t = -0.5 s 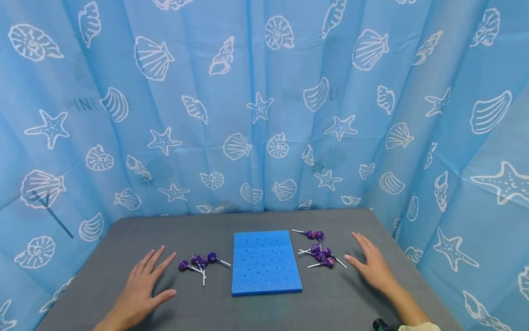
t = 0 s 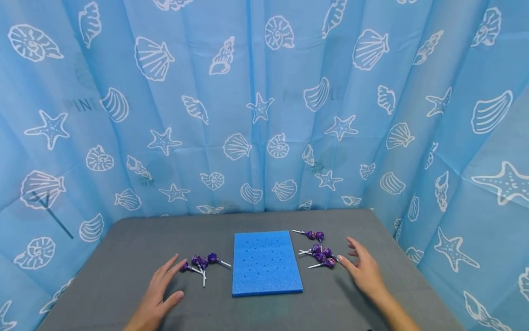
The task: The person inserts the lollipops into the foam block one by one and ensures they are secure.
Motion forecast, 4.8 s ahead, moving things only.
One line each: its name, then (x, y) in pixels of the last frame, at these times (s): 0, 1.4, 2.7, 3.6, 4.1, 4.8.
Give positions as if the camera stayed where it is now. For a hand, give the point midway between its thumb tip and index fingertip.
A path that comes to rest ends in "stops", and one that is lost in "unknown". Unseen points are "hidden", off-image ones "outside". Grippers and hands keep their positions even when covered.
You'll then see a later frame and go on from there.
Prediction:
purple wrapped lollipop: (330, 263) (330, 262) (329, 252) (313, 232) (306, 225) (291, 224)
left hand: (191, 273) (230, 272) (243, 278) stops
right hand: (348, 247) (333, 258) (331, 252) (318, 229) (309, 223) (294, 222)

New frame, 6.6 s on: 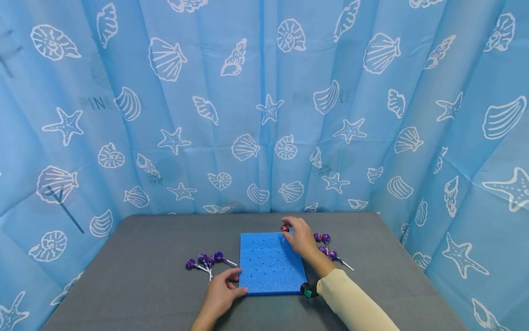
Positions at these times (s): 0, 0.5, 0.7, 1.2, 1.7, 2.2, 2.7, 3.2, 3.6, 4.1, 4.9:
right hand: (287, 226) (288, 227) (289, 226) (294, 225) (305, 229) (312, 235) (319, 232) stops

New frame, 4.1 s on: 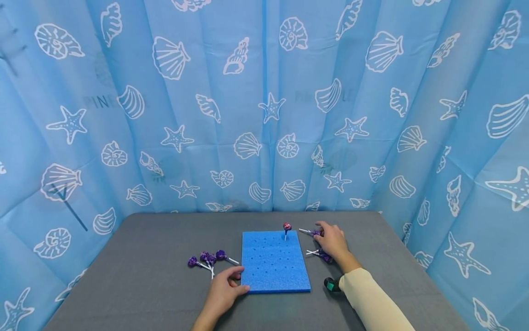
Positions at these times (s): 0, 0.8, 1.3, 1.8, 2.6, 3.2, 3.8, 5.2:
purple wrapped lollipop: (318, 234) (317, 230) (314, 235) (306, 238) (292, 232) stops
right hand: (321, 230) (319, 230) (316, 237) (309, 239) (296, 233) (292, 234) (292, 233) (312, 230)

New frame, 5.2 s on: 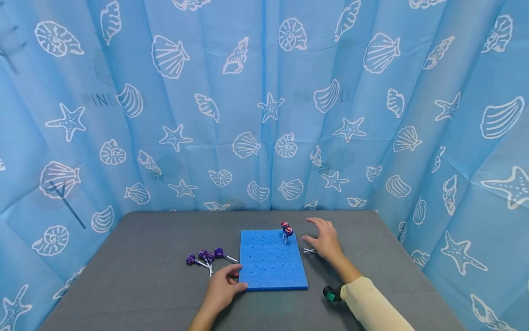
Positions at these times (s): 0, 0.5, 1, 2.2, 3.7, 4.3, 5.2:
purple wrapped lollipop: (325, 235) (325, 235) (325, 235) (324, 233) (313, 226) (302, 222) (285, 224)
right hand: (310, 229) (321, 228) (324, 229) (326, 232) (314, 227) (305, 222) (288, 224)

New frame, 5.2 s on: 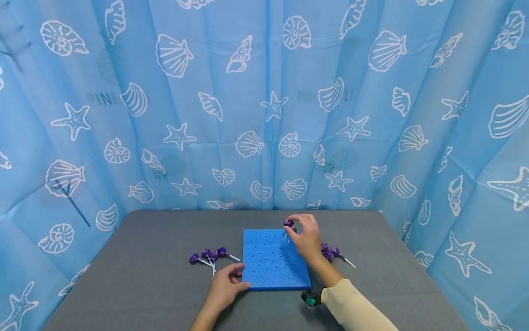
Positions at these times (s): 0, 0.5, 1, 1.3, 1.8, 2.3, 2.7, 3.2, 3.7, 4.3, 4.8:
purple wrapped lollipop: (288, 223) (285, 230) (283, 232) (283, 231) (285, 235) stops
right hand: (291, 224) (287, 230) (286, 233) (287, 233) (288, 236) (289, 236) (294, 232) (309, 231) (324, 233) (330, 240) (328, 243)

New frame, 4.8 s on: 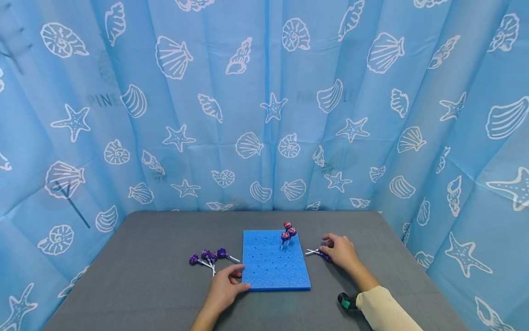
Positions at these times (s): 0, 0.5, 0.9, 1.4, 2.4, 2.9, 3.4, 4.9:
purple wrapped lollipop: (326, 245) (325, 240) (323, 234) (315, 231) (301, 235) (296, 236) stops
right hand: (327, 244) (327, 240) (326, 234) (318, 231) (303, 236) (300, 238) stops

